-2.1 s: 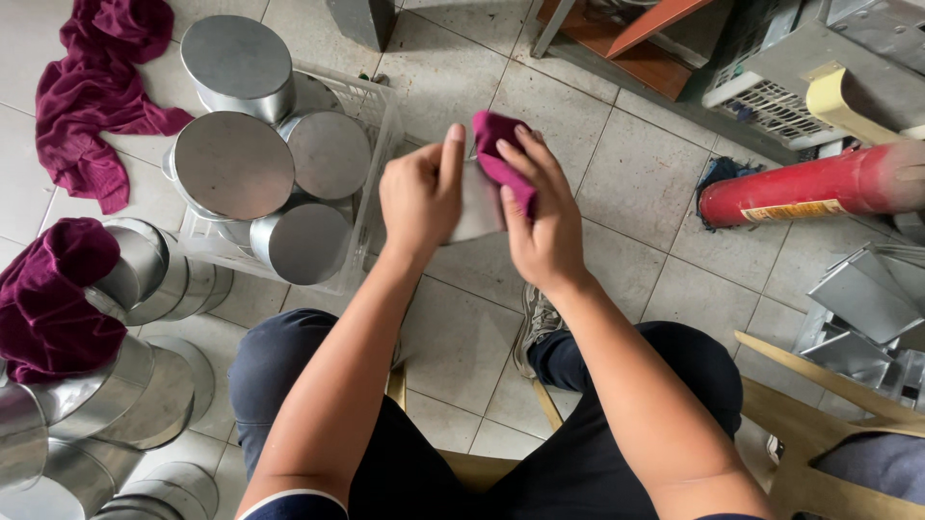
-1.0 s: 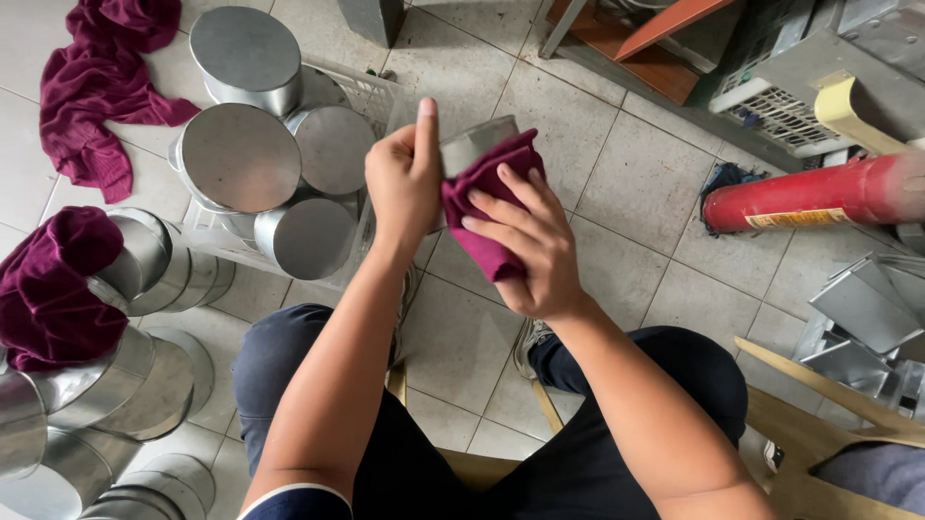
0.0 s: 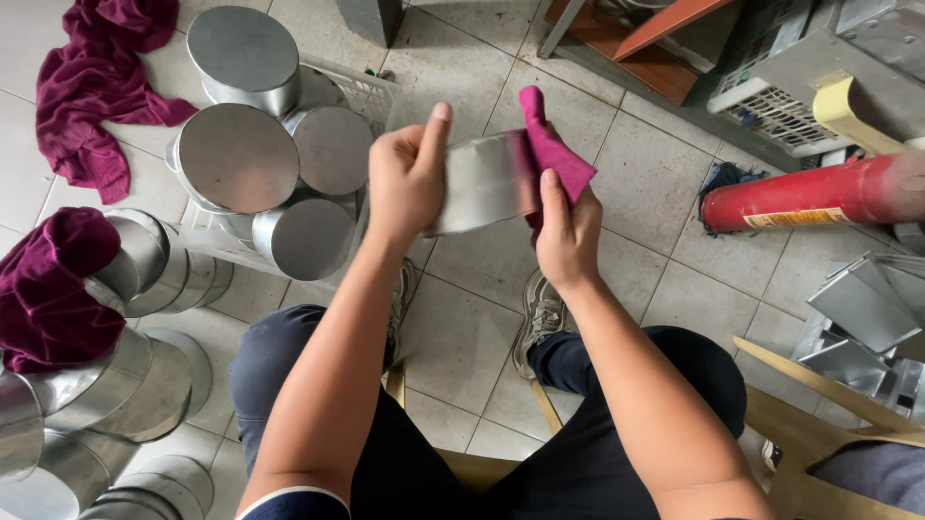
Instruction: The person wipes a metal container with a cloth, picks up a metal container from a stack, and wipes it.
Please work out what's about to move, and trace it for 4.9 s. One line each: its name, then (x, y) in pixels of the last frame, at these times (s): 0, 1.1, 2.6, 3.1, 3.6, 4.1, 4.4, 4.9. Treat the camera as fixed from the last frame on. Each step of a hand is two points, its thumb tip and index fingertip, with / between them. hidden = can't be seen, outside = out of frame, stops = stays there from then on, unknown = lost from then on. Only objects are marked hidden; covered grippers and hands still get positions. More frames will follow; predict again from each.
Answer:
round metal container: (486, 182) (468, 162) (501, 195) (475, 185) (463, 180) (484, 164) (459, 164) (464, 164)
small magenta cloth: (554, 159) (494, 186) (548, 152) (518, 148) (508, 171) (572, 172) (501, 175) (513, 180)
left hand: (444, 108)/(428, 176) (428, 109)/(416, 182) (478, 136)/(463, 181) (446, 128)/(426, 175) (434, 131)/(423, 170) (423, 127)/(416, 158) stops
right hand: (553, 164)/(528, 173) (492, 235)/(478, 203) (559, 161)/(551, 139) (515, 192)/(512, 136) (515, 231)/(487, 178) (602, 166)/(577, 159) (507, 239)/(481, 196) (512, 228)/(505, 193)

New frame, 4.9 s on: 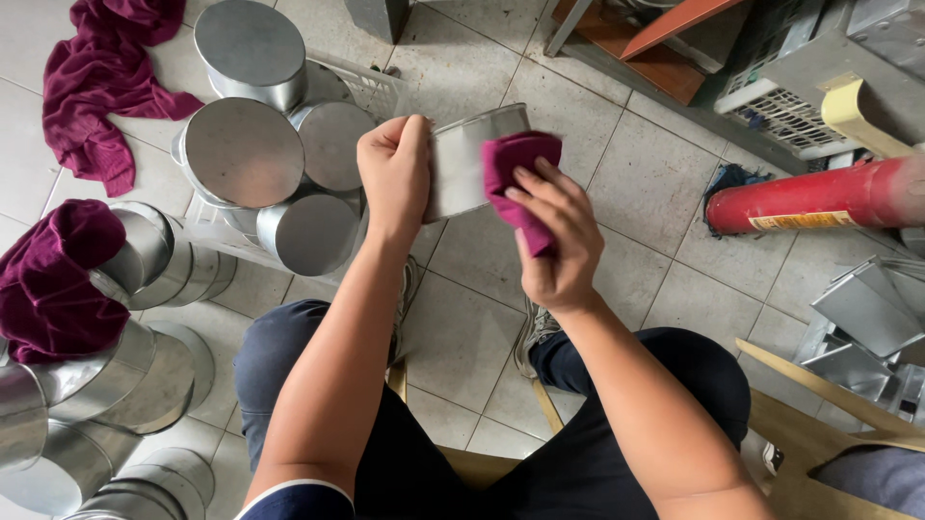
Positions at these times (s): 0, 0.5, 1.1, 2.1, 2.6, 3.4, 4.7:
round metal container: (468, 162) (468, 156) (468, 157) (466, 155) (468, 165) (517, 213) (461, 164)
small magenta cloth: (517, 179) (511, 185) (520, 180) (517, 173) (519, 182) (580, 163) (504, 181)
left hand: (425, 128)/(416, 161) (422, 125)/(415, 159) (416, 127)/(407, 162) (418, 127)/(406, 164) (422, 128)/(408, 163) (517, 163)/(492, 197) (415, 96)/(396, 160)
right hand: (516, 227)/(509, 191) (515, 242)/(496, 214) (529, 223)/(514, 187) (525, 215)/(510, 180) (524, 210)/(511, 172) (584, 149)/(552, 162) (511, 224)/(502, 187)

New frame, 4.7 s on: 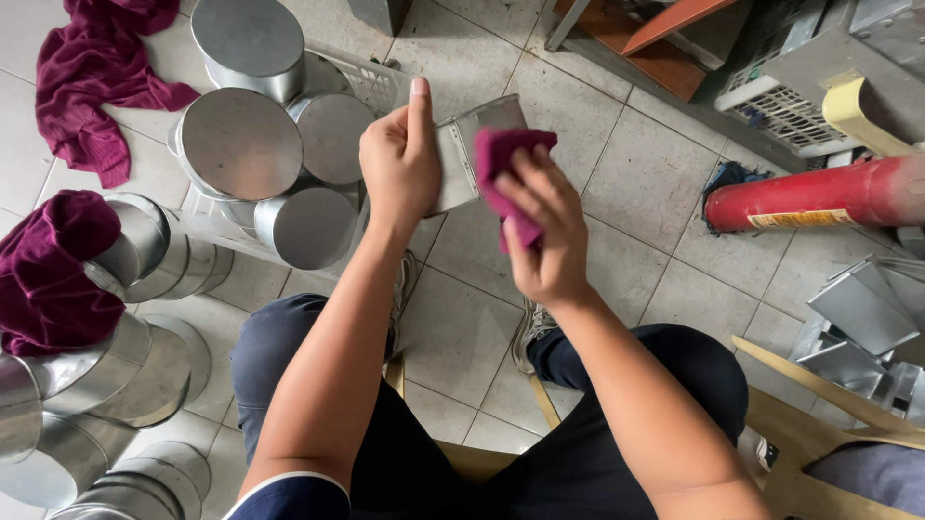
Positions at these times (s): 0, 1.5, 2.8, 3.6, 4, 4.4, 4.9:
round metal container: (465, 156) (454, 261) (445, 366) (450, 330) (463, 358) (456, 356) (462, 291)
small magenta cloth: (509, 173) (516, 244) (512, 416) (503, 417) (536, 378) (521, 363) (489, 399)
left hand: (420, 86)/(399, 151) (404, 190)/(395, 262) (397, 297)/(381, 372) (393, 285)/(377, 364) (405, 284)/(387, 363) (404, 280)/(388, 359) (379, 259)/(376, 333)
right hand: (515, 217)/(506, 180) (515, 263)/(508, 210) (484, 484)/(461, 420) (480, 500)/(452, 436) (548, 435)/(511, 352) (531, 415)/(497, 339) (451, 492)/(416, 422)

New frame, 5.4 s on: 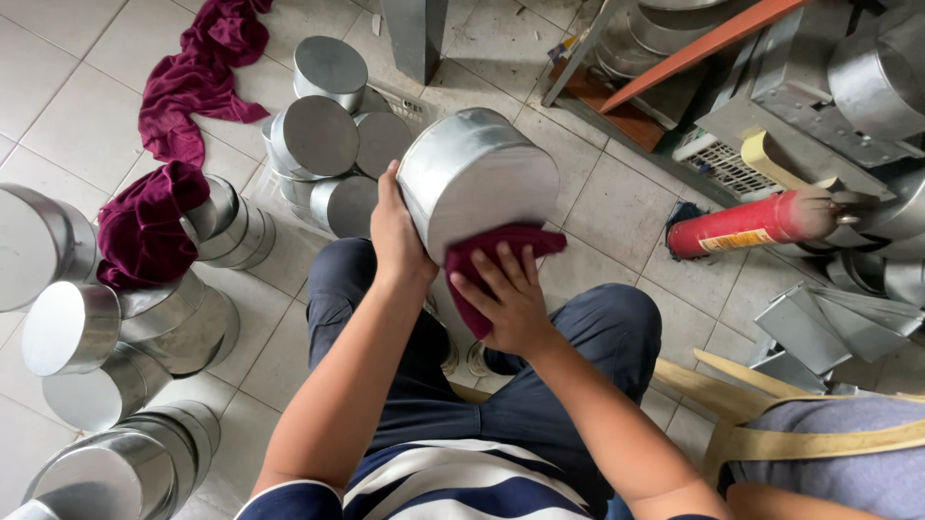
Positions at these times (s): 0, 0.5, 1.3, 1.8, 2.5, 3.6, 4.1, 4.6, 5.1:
round metal container: (478, 182) (473, 195) (492, 241) (503, 268) (462, 246) (489, 300) (527, 286) (507, 248) (516, 224)
small magenta cloth: (494, 260) (494, 264) (511, 308) (556, 223) (487, 268) (554, 274) (594, 280) (589, 241) (579, 177)
left hand: (396, 161)/(420, 182) (393, 184)/(416, 195) (424, 204)/(440, 214) (488, 225)/(474, 262) (442, 205)/(427, 258) (455, 240)/(448, 286) (408, 496)/(418, 492) (436, 351)/(424, 346) (519, 186)/(479, 211)
right hand: (466, 313)/(450, 275) (466, 320)/(450, 285) (527, 234)/(504, 230) (547, 213)/(526, 225) (475, 326)/(458, 286) (549, 256)/(517, 264) (598, 254)/(586, 264) (586, 214)/(574, 227) (561, 157)/(548, 188)

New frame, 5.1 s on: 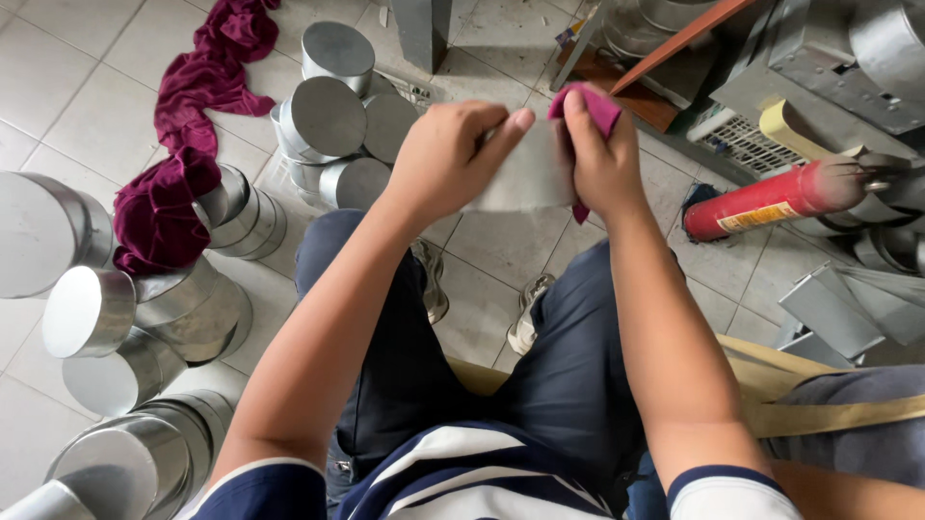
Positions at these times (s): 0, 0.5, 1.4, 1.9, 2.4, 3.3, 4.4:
round metal container: (523, 168) (521, 149) (549, 136) (555, 125) (558, 127) (553, 125) (533, 130)
small magenta cloth: (587, 116) (585, 95) (623, 105) (630, 92) (629, 94) (616, 87) (567, 127)
left hand: (526, 122)/(485, 154) (526, 96)/(476, 135) unknown
right hand: (568, 93)/(556, 132) (577, 71)/(558, 107) (623, 83)/(600, 120) (637, 69)/(617, 94) (636, 75)/(616, 107) (620, 83)/(613, 74) (547, 167)/(547, 123)

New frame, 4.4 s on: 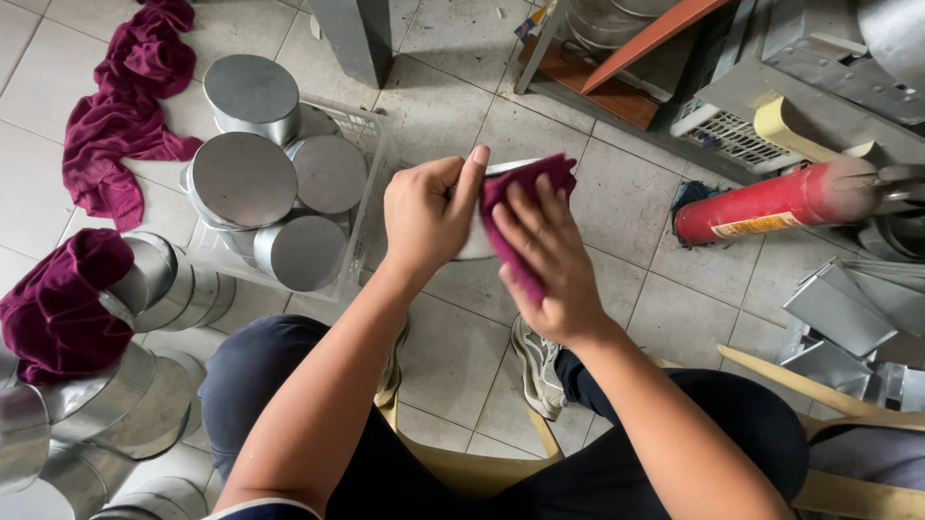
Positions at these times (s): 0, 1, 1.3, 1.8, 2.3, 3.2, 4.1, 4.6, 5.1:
round metal container: (484, 214) (501, 219) (493, 221) (470, 185) (461, 253) (460, 246) (455, 241) (455, 244) (451, 237)
small magenta cloth: (526, 209) (549, 205) (534, 177) (573, 197) (642, 161) (510, 226) (528, 225) (527, 226) (521, 224)
left hand: (482, 155)/(449, 209) (506, 143)/(477, 206) (488, 164)/(464, 209) (423, 131)/(417, 192) (470, 175)/(459, 212) (511, 207)/(516, 164) (496, 182)/(470, 179) (498, 188)/(474, 182) (469, 146)/(469, 170)
right hand: (506, 262)/(500, 206) (540, 255)/(532, 197) (528, 207)/(523, 148) (625, 156)/(574, 149) (648, 166)/(633, 137) (537, 201)/(542, 186) (581, 187)/(577, 188) (586, 200)/(578, 198) (589, 202)/(580, 204)

